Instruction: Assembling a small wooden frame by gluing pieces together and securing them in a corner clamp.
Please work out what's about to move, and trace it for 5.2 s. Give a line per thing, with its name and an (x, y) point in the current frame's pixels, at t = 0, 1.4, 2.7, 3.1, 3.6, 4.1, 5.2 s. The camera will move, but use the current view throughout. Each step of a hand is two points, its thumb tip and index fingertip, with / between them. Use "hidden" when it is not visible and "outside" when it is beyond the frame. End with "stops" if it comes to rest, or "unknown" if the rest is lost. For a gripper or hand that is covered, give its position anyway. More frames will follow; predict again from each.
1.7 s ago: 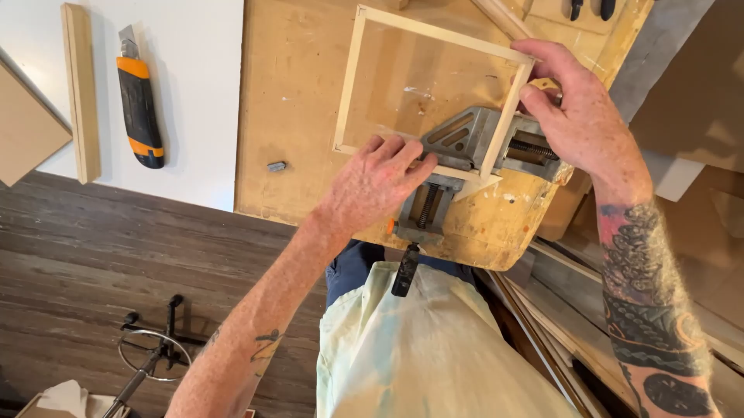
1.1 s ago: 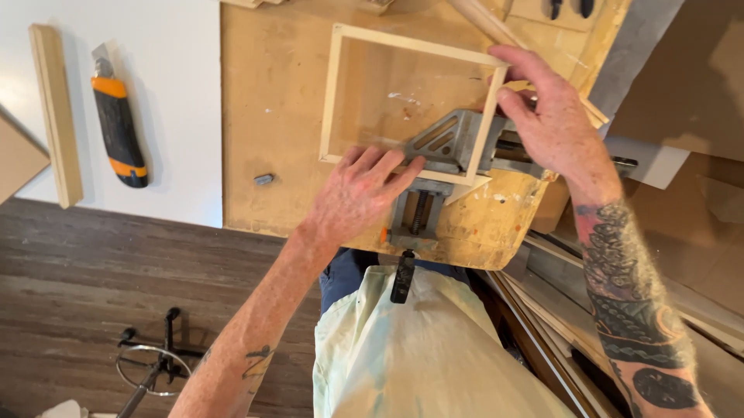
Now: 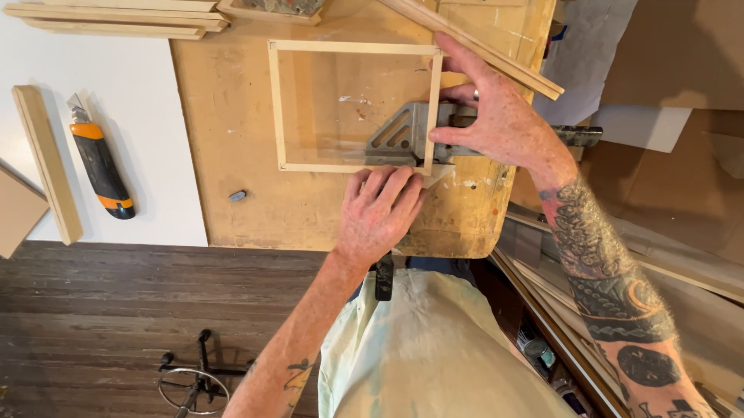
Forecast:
small rectangular wooden frame: (356, 108) (360, 106) (409, 115) (420, 122) (416, 121) (410, 121) (407, 119)
long thin wooden strip: (465, 41) outside (428, 211) (428, 214) (431, 215) (421, 214) (416, 218)
left hand: (418, 180)/(416, 182) (430, 165)/(431, 153) (446, 166)/(445, 150) (434, 169)/(453, 153) (429, 168)/(449, 154) stops
right hand: (431, 136)/(437, 35) (495, 39)/(495, 13) (451, 260)/(452, 235) (451, 258)/(454, 235) (456, 262)/(457, 240) (440, 267)/(442, 243) (435, 249)/(439, 232)

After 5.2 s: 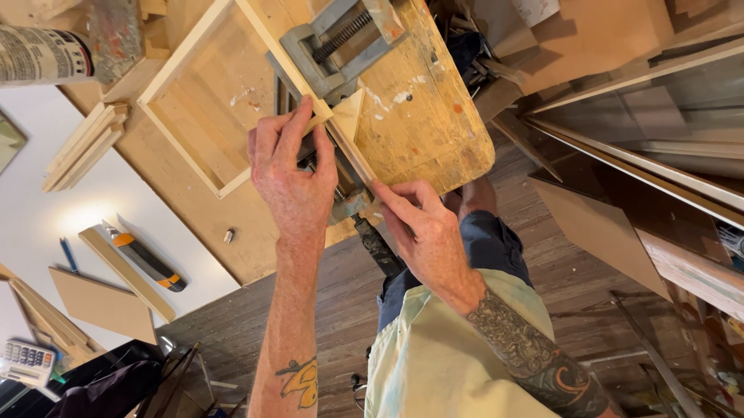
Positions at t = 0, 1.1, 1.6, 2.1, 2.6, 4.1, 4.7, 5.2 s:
small rectangular wooden frame: (230, 96) (210, 105) (206, 107) (204, 111) (212, 102) (212, 105) (213, 105) (209, 109)
long thin wooden strip: (370, 180) (363, 210) (359, 209) (352, 206) (360, 201) (362, 201) (363, 203) (349, 208)
left hand: (314, 126)/(310, 102) (307, 127)/(297, 101) (303, 131)/(291, 107) (294, 128)/(295, 121) (309, 128)/(308, 116) (306, 127)/(305, 118) (310, 128)/(301, 117) (304, 126)/(298, 122)
right hand: (387, 204)/(373, 185) (325, 138)/(317, 112) (325, 133)/(316, 111) (313, 122)/(314, 110) (333, 123)/(326, 109) (344, 114)/(330, 106) (335, 123)/(326, 123) (361, 119)/(354, 117)

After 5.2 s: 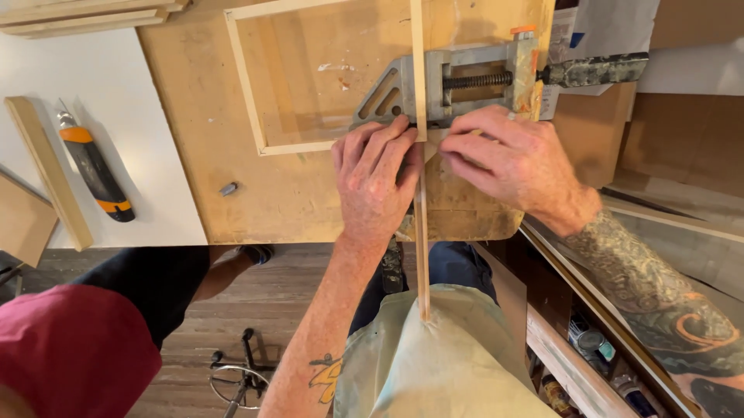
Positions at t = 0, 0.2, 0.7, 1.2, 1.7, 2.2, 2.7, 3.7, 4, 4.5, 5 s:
long thin wooden strip: (422, 230) (421, 229) (419, 229) (419, 228) (422, 229) (419, 228) (420, 234) (421, 237) (421, 237) (407, 237) (412, 233)
black clamp screw handle: (596, 71) (596, 71) (586, 78) (584, 82) (587, 81) (583, 84) (586, 81) (585, 82) (587, 81) (584, 84) (580, 96)
right hand: (452, 152)/(449, 148) (458, 153)/(455, 149) (593, 106)/(605, 54) (607, 82)/(590, 66) (600, 50)/(588, 87) (598, 90)/(587, 71) (586, 83)/(577, 76) (592, 67)/(581, 77) (578, 89)/(591, 60) (588, 101)/(589, 63) (540, 229)/(493, 253)

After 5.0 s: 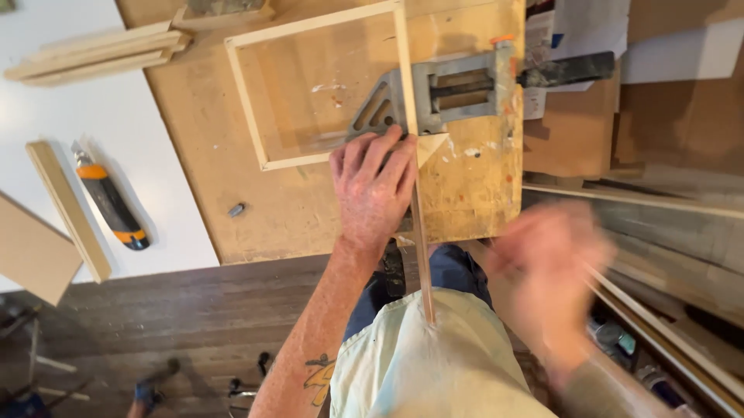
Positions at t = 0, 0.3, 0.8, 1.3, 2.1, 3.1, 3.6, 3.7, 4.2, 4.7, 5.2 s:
small rectangular wooden frame: (325, 87) (330, 94) (330, 94) (335, 93) (335, 92) (341, 92) (340, 92) (340, 91) (342, 89) (341, 108) (341, 108)
long thin wooden strip: (422, 236) (426, 242) (426, 254) (426, 246) (427, 244) (430, 244) (428, 242) (429, 242) (431, 247) (424, 249) (424, 249)
black clamp screw handle: (568, 71) (568, 71) (568, 71) (568, 71) (568, 71) (568, 71) (568, 71) (568, 71) (568, 71) (568, 71) (564, 115)
left hand: (409, 142)/(413, 139) (412, 148)/(415, 145) (407, 148)/(418, 145) (410, 145)/(417, 145) (410, 148)/(417, 144) (416, 166)/(415, 148) (423, 170)/(422, 146) (421, 171)/(422, 146) (423, 175)/(425, 146) (403, 286)/(398, 276) (410, 276)/(392, 297)
right hand: (543, 218)/(501, 246) (379, 318)/(380, 293) (397, 283)/(375, 278) (397, 278)/(380, 277) (388, 277)/(383, 264) (390, 274)/(379, 289) (390, 272)/(382, 291) (391, 273)/(387, 295) (396, 271)/(375, 288) (604, 179)/(622, 127) (546, 121)/(579, 127)

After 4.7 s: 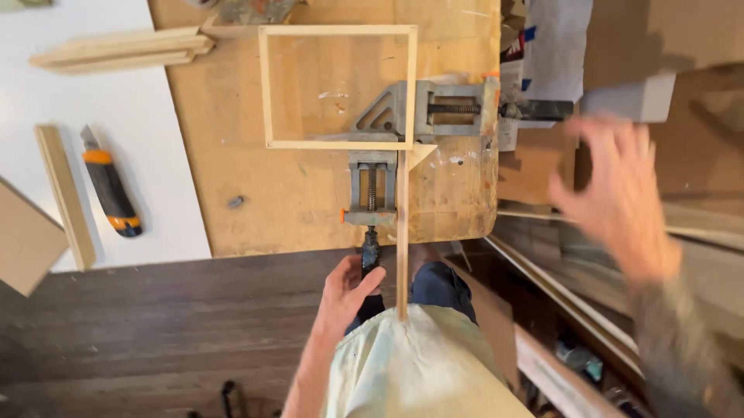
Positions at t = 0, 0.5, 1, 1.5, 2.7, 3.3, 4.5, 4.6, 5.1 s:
long thin wooden strip: (403, 235) (403, 235) (403, 235) (403, 235) (404, 226) (414, 231) (438, 223) stops
black clamp screw handle: (538, 110) (527, 120) (526, 114) (525, 113) (536, 95) stops
left hand: (382, 272)/(377, 266) (388, 268)/(370, 286) (384, 265)/(372, 286) (384, 260)/(374, 282) (415, 264)/(401, 259) (383, 258)/(393, 239) (389, 255)/(384, 234) (391, 255)/(388, 235) (401, 238)/(392, 218)
right hand: (558, 171)/(570, 127) (511, 132)/(539, 138) (519, 137)/(546, 136) (520, 139)/(551, 132) (432, 197)/(428, 183) (406, 193)/(414, 169) (423, 186)/(424, 165) (419, 184)/(421, 165) (413, 182)/(422, 164)

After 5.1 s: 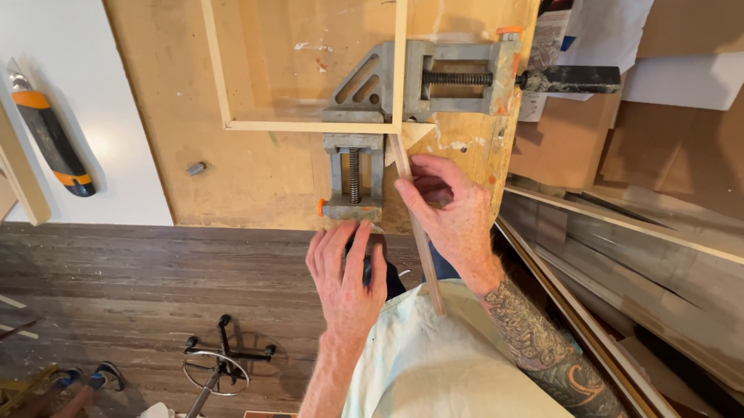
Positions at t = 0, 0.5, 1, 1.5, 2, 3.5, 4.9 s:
small gray stack of V-nails: (196, 168) (196, 168) (230, 219) (215, 267) (222, 274) (201, 182) (201, 182)
left hand: (376, 243)/(368, 222) (220, 203)/(201, 188) (227, 235)/(221, 216) (200, 288)/(203, 241) (207, 284)/(219, 238) (326, 163)/(322, 161) (362, 118)/(366, 123)
right hand: (398, 181)/(411, 158) (434, 192)/(446, 189) (228, 259)/(200, 238) (181, 283)/(169, 280) (190, 296)/(181, 288) (415, 137)/(411, 130) (381, 119)/(375, 110)

